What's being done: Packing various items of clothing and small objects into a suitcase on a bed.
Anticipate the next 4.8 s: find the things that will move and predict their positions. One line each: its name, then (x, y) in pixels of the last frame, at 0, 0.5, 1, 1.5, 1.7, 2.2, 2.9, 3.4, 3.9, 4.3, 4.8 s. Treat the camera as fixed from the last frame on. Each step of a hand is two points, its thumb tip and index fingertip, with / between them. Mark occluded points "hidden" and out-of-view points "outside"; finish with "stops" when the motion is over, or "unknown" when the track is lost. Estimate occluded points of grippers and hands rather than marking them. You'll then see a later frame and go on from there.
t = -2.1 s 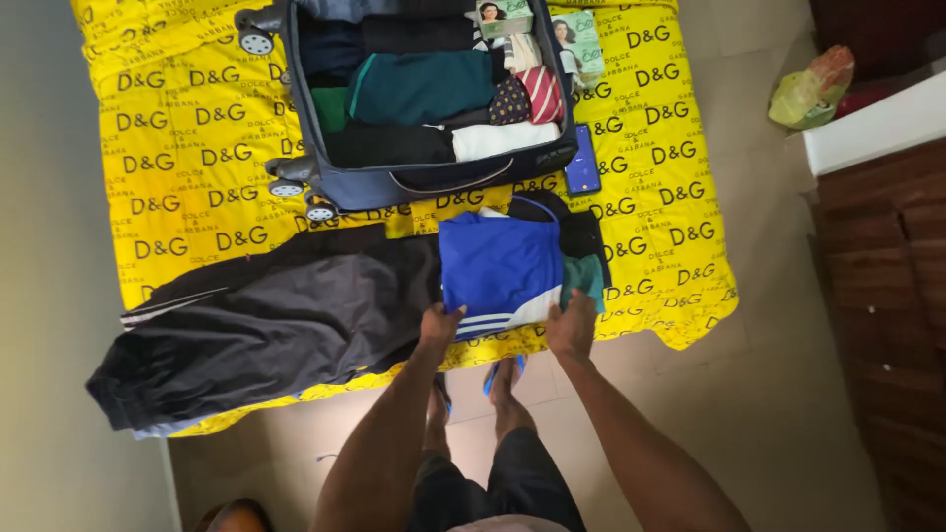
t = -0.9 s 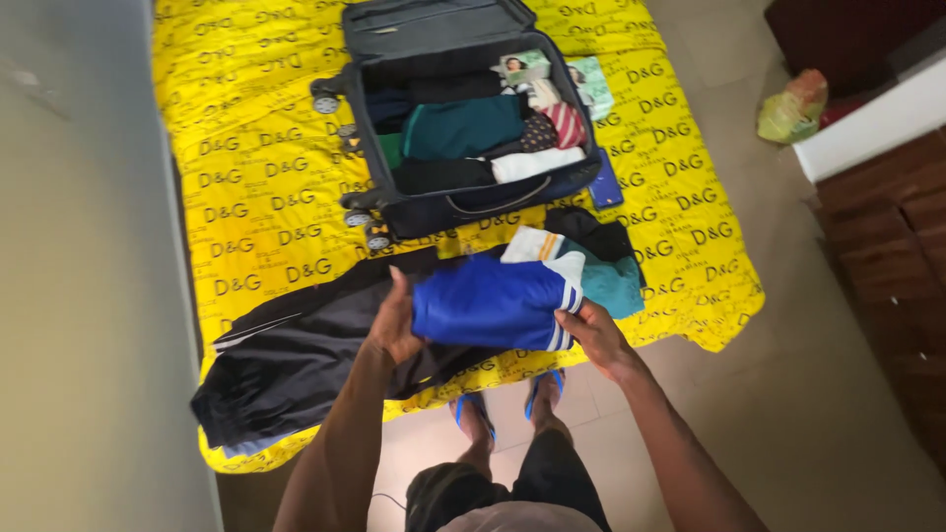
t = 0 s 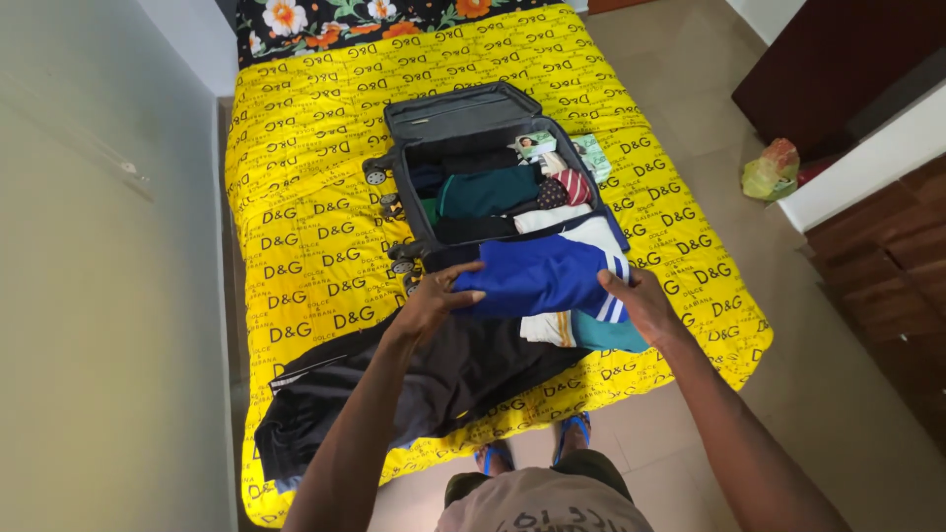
blue shorts with white stripes: (544, 275) (562, 257) (571, 263) (590, 231) (586, 204) (622, 144) (502, 149) (480, 208) (472, 200) (472, 223) (473, 223)
left hand: (482, 297)/(485, 267) (487, 281)/(473, 258) (576, 262)/(577, 207) (566, 208)/(574, 209) (568, 190)/(577, 187) (601, 142)/(606, 142) (460, 179)/(458, 188) (462, 205)/(450, 195) (464, 213)/(454, 188) (449, 248)/(456, 211) (443, 251)/(454, 210)
right hand: (609, 278)/(607, 285) (610, 253)/(603, 234) (590, 219)/(575, 211) (603, 156)/(607, 164) (618, 212)/(617, 222) (666, 150)/(633, 155) (505, 140)/(503, 142) (489, 197)/(486, 200) (483, 187)/(486, 157) (493, 230)/(473, 202) (491, 234)/(472, 203)

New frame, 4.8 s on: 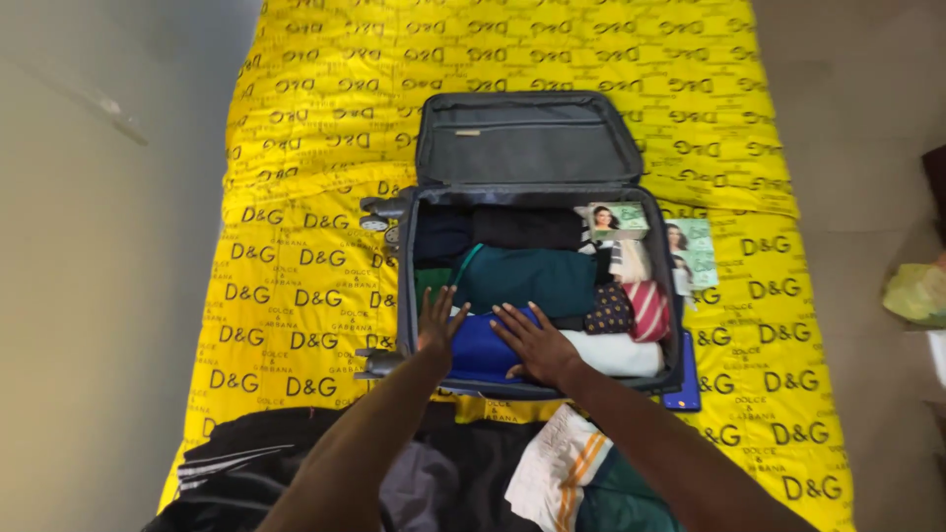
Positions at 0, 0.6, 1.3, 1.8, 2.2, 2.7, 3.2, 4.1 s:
blue shorts with white stripes: (485, 347) (492, 378) stops
green and white shorts with orange stripes: (588, 480) (588, 480) (587, 476) (593, 465) (620, 487) (636, 515) (585, 518) (491, 466)
left hand: (437, 358)/(469, 302) (557, 434)/(564, 405) (546, 493)/(509, 468) (549, 501)/(531, 480) (610, 509)/(607, 513) outside outside outside
right hand: (505, 375)/(492, 319) (630, 431)/(639, 399) outside (604, 531)/(608, 511) outside/(622, 524) outside outside outside

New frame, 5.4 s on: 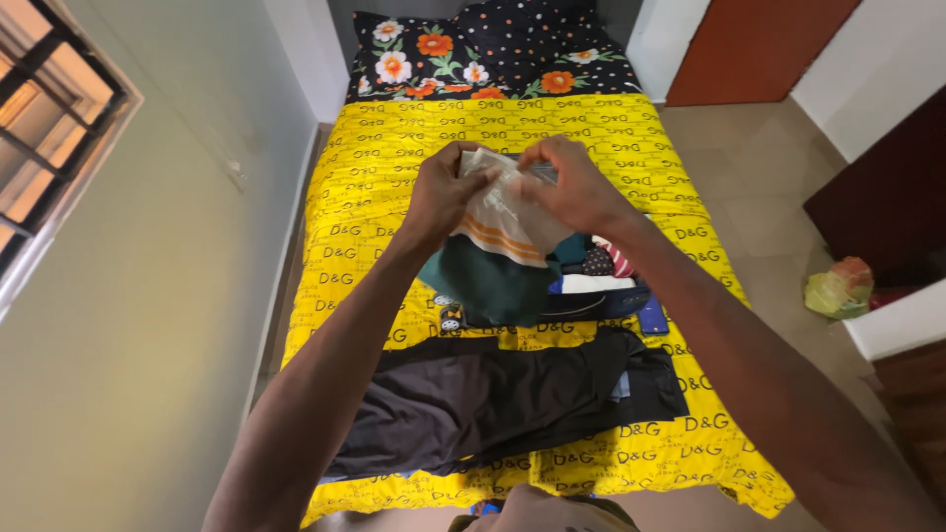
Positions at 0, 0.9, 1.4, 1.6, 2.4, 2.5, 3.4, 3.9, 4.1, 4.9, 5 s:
green and white shorts with orange stripes: (498, 239) (482, 256) (548, 274) (508, 287) (508, 290) (520, 296) (480, 380) (478, 387) (484, 379) (498, 373) (498, 371)
left hand: (495, 171)/(490, 158) (491, 186)/(495, 179) (477, 270)/(494, 285) (473, 294)/(505, 294) (446, 303)/(470, 305) (453, 313)/(469, 318) (434, 399)/(435, 395) (441, 396)/(433, 393) (484, 399)/(457, 384) (490, 376)/(480, 377) (491, 380)/(482, 374)
right hand: (518, 178)/(523, 166) (503, 239)/(497, 205) (524, 217)/(546, 211) (487, 230)/(511, 228) (518, 230)/(517, 246) (531, 231)/(555, 234) (449, 418)/(445, 407) (459, 374)/(451, 387) (454, 377)/(454, 375) (497, 361)/(512, 353) (488, 367)/(503, 353)

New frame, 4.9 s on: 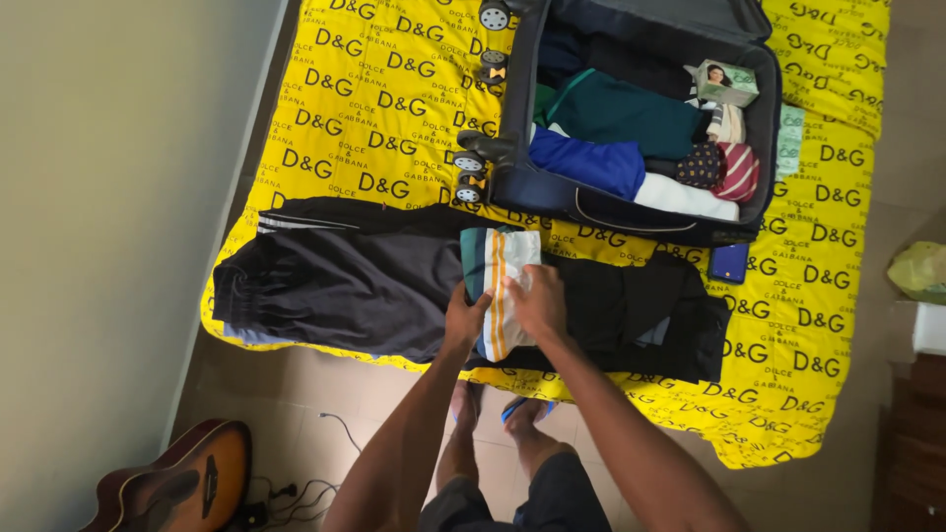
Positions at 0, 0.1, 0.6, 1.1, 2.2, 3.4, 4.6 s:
green and white shorts with orange stripes: (503, 288) (503, 286) (515, 294) (577, 307) (703, 255) (593, 5) (579, 29)
left hand: (491, 290)/(478, 281) (490, 294)/(480, 278) (491, 290)/(486, 275) (540, 252)/(547, 266) (754, 146)/(709, 113) (620, 67)/(610, 28) (583, 27)/outside
right hand: (505, 279)/(526, 268) (491, 283)/(516, 268) (523, 271)/(526, 275) (625, 256)/(604, 263) (682, 228)/(708, 188) (589, 17)/(583, 50) (583, 17)/outside

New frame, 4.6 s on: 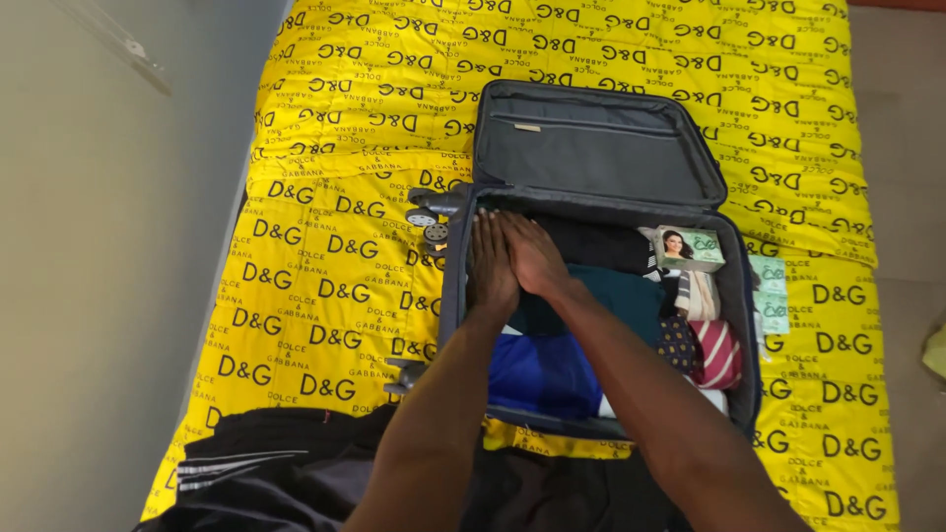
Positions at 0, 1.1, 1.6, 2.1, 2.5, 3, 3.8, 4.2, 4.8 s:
green and white shorts with orange stripes: (495, 273) (489, 246) (491, 240) (490, 243) (501, 253) stops
larger green box pack with woman's portrait: (769, 294) (769, 294) (769, 294) (769, 294) (769, 294) (741, 283) (738, 276) (838, 279) (709, 247)
left hand: (510, 249)/(491, 213) (517, 262)/(482, 230) (518, 247)/(479, 214) (534, 260)/(492, 224) (651, 351)/(635, 298) (748, 346)/(750, 297) (762, 321)/(752, 277) (725, 313)/(729, 271) (620, 287)/(617, 239)
right hand: (506, 243)/(498, 211) (533, 275)/(549, 240) (562, 279)/(594, 238) (571, 293)/(599, 252) (664, 322)/(695, 289) (792, 318)/(825, 300) (750, 296)/(814, 278) (855, 298)/(933, 279) (742, 283)/(805, 231)

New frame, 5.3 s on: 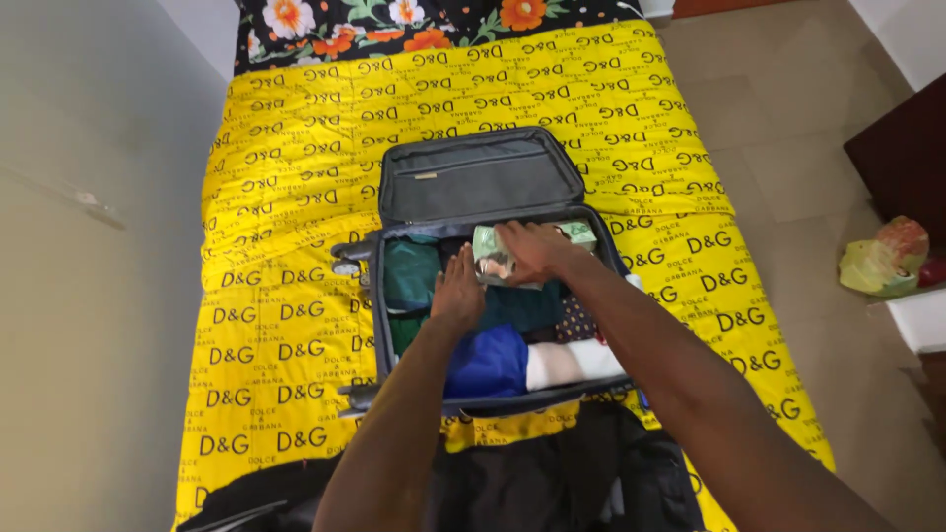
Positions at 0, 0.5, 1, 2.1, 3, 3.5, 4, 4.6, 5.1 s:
left hand: (483, 288)/(464, 244) (486, 262)/(478, 260) (491, 262)/(481, 258) (503, 301)/(493, 252) (426, 419)/(420, 418) (393, 418)/(436, 435) outside/(441, 502) outside outside
right hand: (510, 285)/(499, 227) (521, 259)/(521, 244) (534, 264)/(525, 243) (517, 284)/(518, 246) (549, 407)/(556, 405) (411, 494)/(420, 452) outside/(440, 500) outside outside

